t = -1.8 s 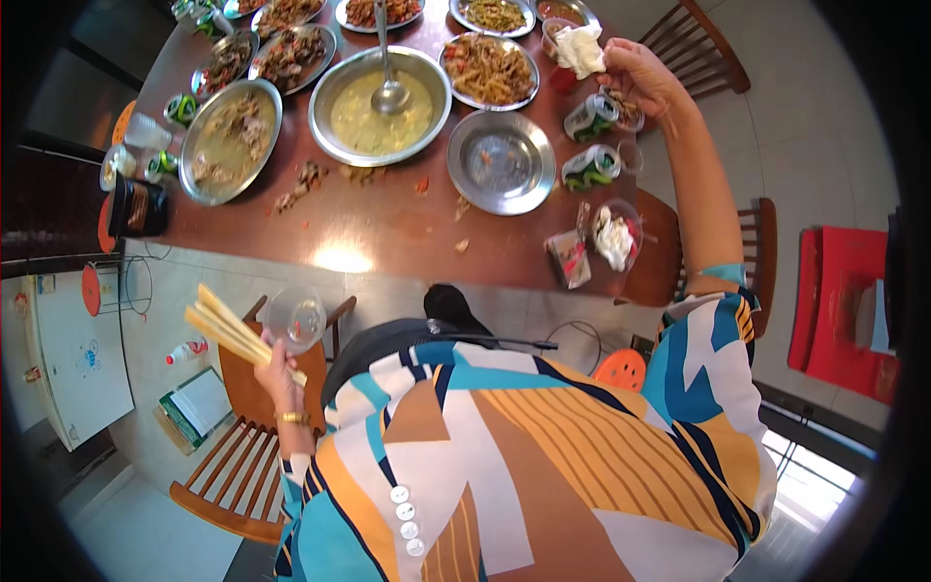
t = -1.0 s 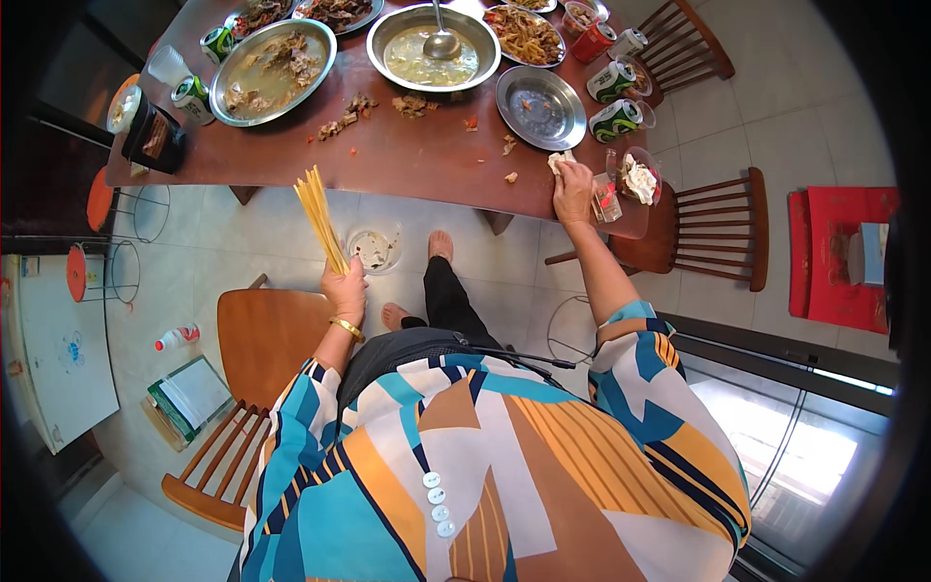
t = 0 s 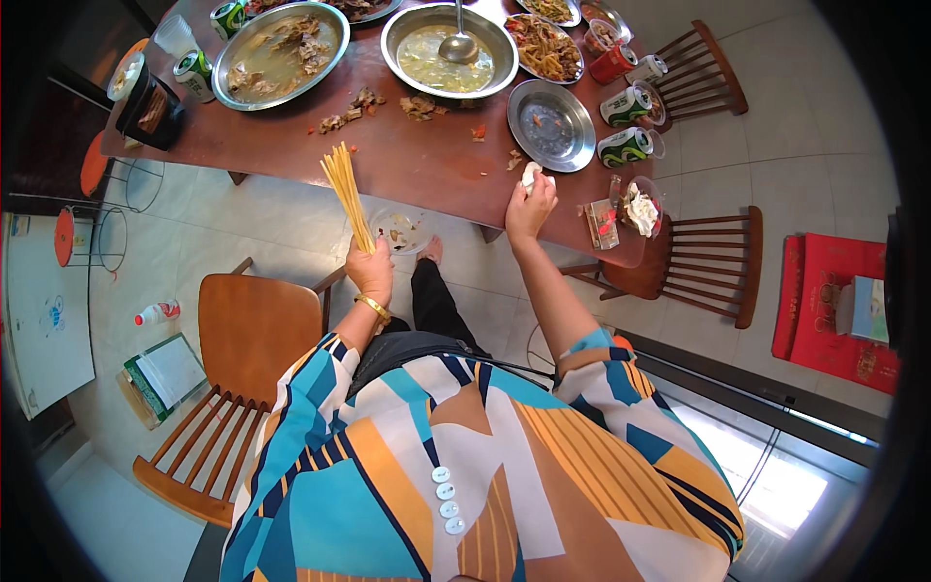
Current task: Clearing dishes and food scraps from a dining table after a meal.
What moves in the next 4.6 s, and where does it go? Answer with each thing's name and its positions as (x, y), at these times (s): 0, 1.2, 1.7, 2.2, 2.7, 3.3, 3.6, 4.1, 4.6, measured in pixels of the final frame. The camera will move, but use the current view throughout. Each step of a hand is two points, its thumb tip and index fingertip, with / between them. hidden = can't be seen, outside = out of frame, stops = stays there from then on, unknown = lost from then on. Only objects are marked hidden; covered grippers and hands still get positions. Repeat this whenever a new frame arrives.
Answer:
bundle of wooden chopsticks: (351, 201) (325, 201) (325, 198) (321, 196) (324, 194) (321, 193) (326, 189) stops
clear plastic bowl: (400, 230) (376, 219) (376, 216) (377, 215) (378, 218) (375, 217) (378, 215) (376, 215) (383, 219)
crumpled white tissue: (531, 175) (453, 134) (431, 156) (412, 163) stops
red wrapper strip: hidden (435, 125) (443, 121) (421, 124) (659, 179) (653, 200) (662, 211) stops
red and clear wrapper: (610, 215) (610, 215) (610, 215) (610, 215) (610, 215) (610, 215) (601, 201) (657, 211) (660, 216)
small orange and brown food scraps: hidden (403, 153) (407, 153) (381, 158) stops
left hand: (382, 236)/(377, 239) (362, 230)/(358, 233) stops
right hand: (519, 185)/(529, 171) (463, 147)/(455, 133) (445, 162)/(438, 144) (446, 127)/(445, 126) (664, 191)/(667, 189) (651, 209)/(654, 208) (604, 219)/(614, 225) (671, 215)/(673, 209) (480, 176)/(481, 151)

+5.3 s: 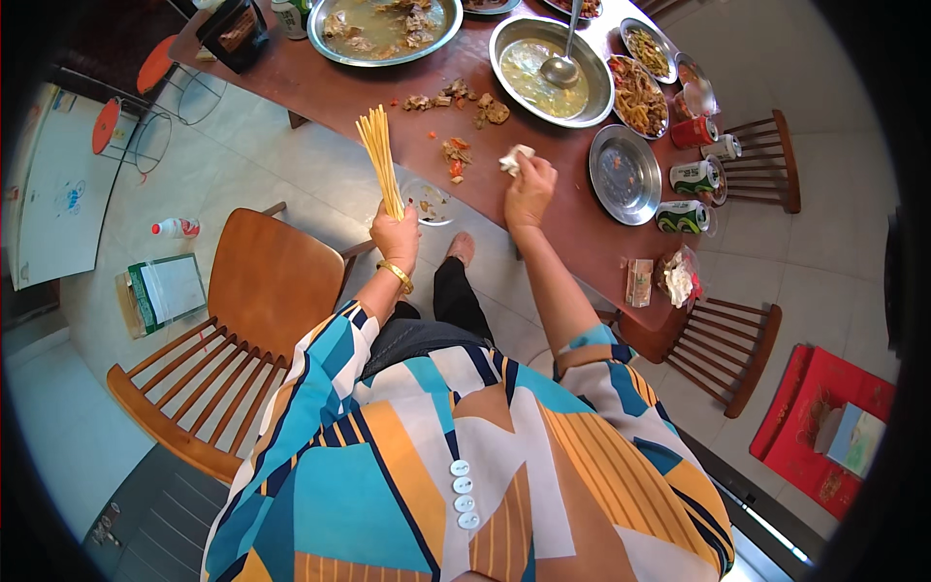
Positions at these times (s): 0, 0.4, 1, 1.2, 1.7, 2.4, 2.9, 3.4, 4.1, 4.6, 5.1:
bundle of wooden chopsticks: (383, 164) (372, 163) (367, 160) (365, 159) (361, 163) (345, 148) (329, 155) (320, 146) (314, 147) (295, 144) (307, 153)
clear plastic bowl: (426, 204) (416, 197) (410, 198) (411, 195) (404, 194) (390, 178) (378, 180) (365, 172) (366, 167) (344, 160) (357, 169)
crumpled white tissue: (516, 160) (427, 172) (458, 180) (565, 193) (519, 129) (406, 153) (473, 84) (415, 111) (451, 83) (367, 112) (449, 105)
small orange and brown food scraps: (457, 156) (412, 167) (417, 197) (415, 196) (409, 193) hidden hidden hidden hidden hidden hidden
brown meat scraps: (492, 111) (492, 111) (492, 111) (492, 111) (495, 114) (403, 124) (403, 124) (395, 143) (367, 165) (345, 161) hidden
pile of chewed bones: (439, 96) (439, 96) (439, 96) (439, 96) (439, 96) (439, 96) (439, 96) (398, 118) (371, 168) (348, 160) (358, 171)
left hand: (411, 204)/(406, 207) (405, 200)/(400, 205) (397, 201)/(392, 205) (397, 198)/(393, 202) (392, 197)/(389, 200) (379, 184)/(373, 182) (367, 187)/(363, 190) (358, 177)/(355, 179) (351, 181)/(346, 179) (333, 175)/(327, 171) (343, 185)/(337, 179)
right hand: (521, 170)/(517, 157) (445, 180)/(438, 172) (479, 189)/(475, 183) (562, 203)/(566, 191) (527, 136)/(528, 125) (425, 165)/(409, 153) (477, 94)/(483, 72) (429, 115)/(409, 101) (455, 87)/(451, 73) (380, 110)/(363, 101) (458, 111)/(457, 95)

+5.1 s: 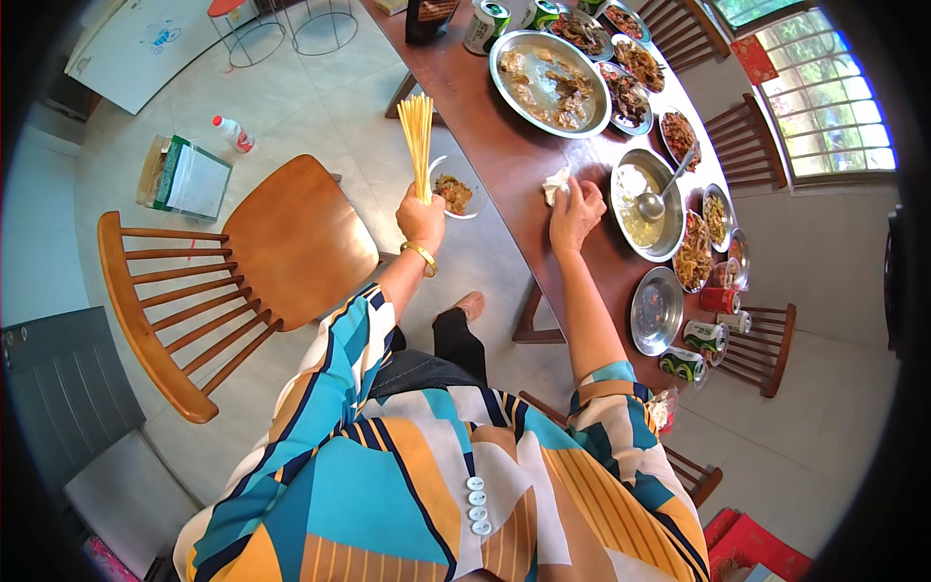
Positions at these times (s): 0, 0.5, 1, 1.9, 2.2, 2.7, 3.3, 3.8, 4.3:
bundle of wooden chopsticks: (419, 150) (417, 162) (428, 170) (452, 175) (447, 174) (397, 141) (359, 135) (375, 147) (393, 134)
clear plastic bowl: (452, 191) (456, 202) (464, 210) (490, 236) (487, 237) (445, 172) (405, 152) (422, 170) (439, 167)
crumpled white tissue: (557, 185) (576, 161) (499, 186) (578, 229) (558, 184) (483, 115) (430, 60) (472, 126) (467, 134)
pile of chewed bones: (454, 194) (457, 207) (462, 215) (478, 235) (474, 235) (443, 181) (409, 159) (423, 179) (438, 175)
left hand: (434, 197)/(429, 188) (436, 210)/(434, 208) (441, 216)/(438, 212) (461, 228)/(459, 216) (453, 227)/(450, 216) (421, 184)/(417, 183) (392, 172)/(379, 159) (403, 187)/(394, 174) (420, 179)/(413, 173)
right hand: (561, 194)/(568, 180) (580, 170)/(581, 167) (509, 202)/(509, 185) (588, 252)/(593, 248) (562, 194)/(565, 190) (486, 126)/(494, 114) (445, 68)/(437, 57) (479, 133)/(477, 121) (480, 145)/(479, 135)

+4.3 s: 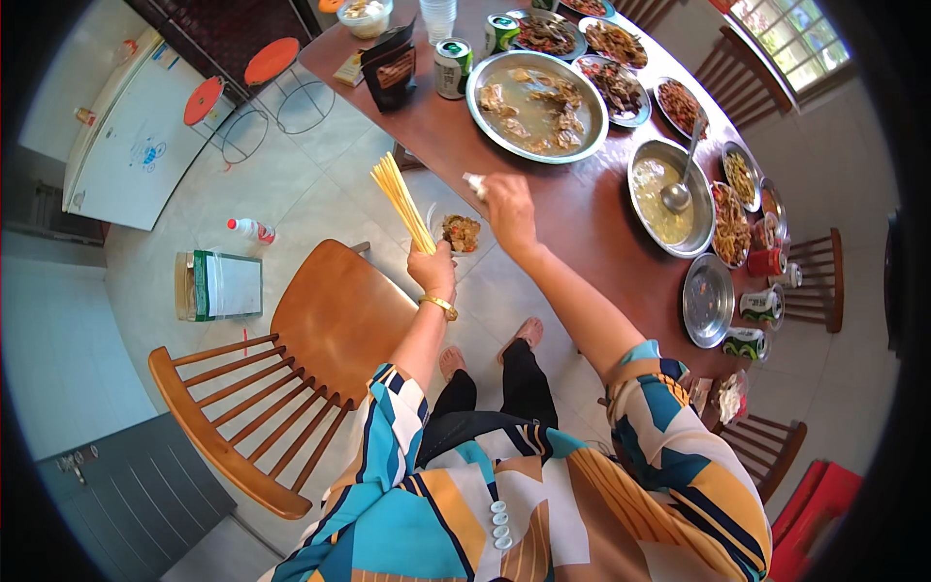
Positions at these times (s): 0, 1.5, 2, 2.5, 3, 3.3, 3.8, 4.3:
bundle of wooden chopsticks: (404, 205) (536, 286) (510, 290) (458, 317) (587, 265) (622, 258) (582, 241) (571, 246)
clear plastic bowl: (458, 230) (582, 343) (573, 335) (543, 359) (653, 333) (670, 318) stops
crumpled white tissue: (476, 185) (659, 318) (621, 270) (607, 321) (665, 346) (659, 358) (669, 364) (660, 375)
pile of chewed bones: (461, 233) (579, 343) (571, 336) (540, 359) (648, 337) (666, 324) stops
left hand: (444, 242)/(436, 237) (546, 336)/(540, 313) (536, 333)/(528, 318) (494, 355)/(479, 335) (602, 320)/(594, 293) (631, 304)/(623, 287) (605, 296)/(599, 284) (584, 309)/(582, 299)
right hand: (492, 192)/(488, 182) (656, 327)/(661, 320) (620, 286)/(620, 281) (610, 332)/(605, 321) (669, 350)/(666, 340) (666, 361)/(662, 352) (674, 369)/(673, 357) (664, 378)/(665, 370)

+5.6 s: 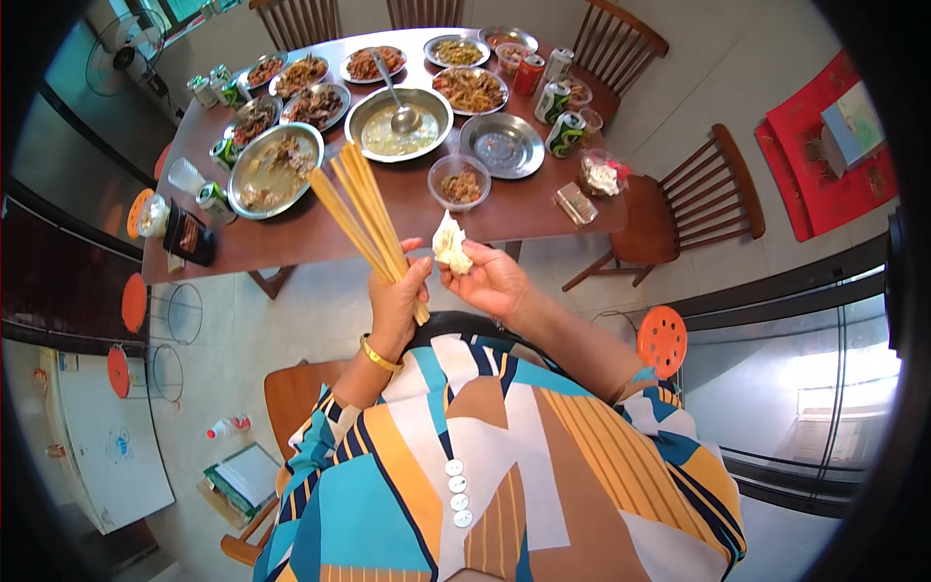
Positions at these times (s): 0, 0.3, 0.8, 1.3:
bundle of wooden chopsticks: (371, 226) (383, 229) (399, 212) (317, 192)
crumpled white tissue: (451, 243) (450, 248) (451, 235) (384, 197)
left hand: (429, 260)/(420, 245) (438, 266)/(428, 248) (455, 262)/(437, 239) (385, 216)/(372, 206)
right hand: (460, 241)/(445, 237) (458, 246)/(441, 237) (455, 237)/(447, 228) (513, 135)/(508, 135)

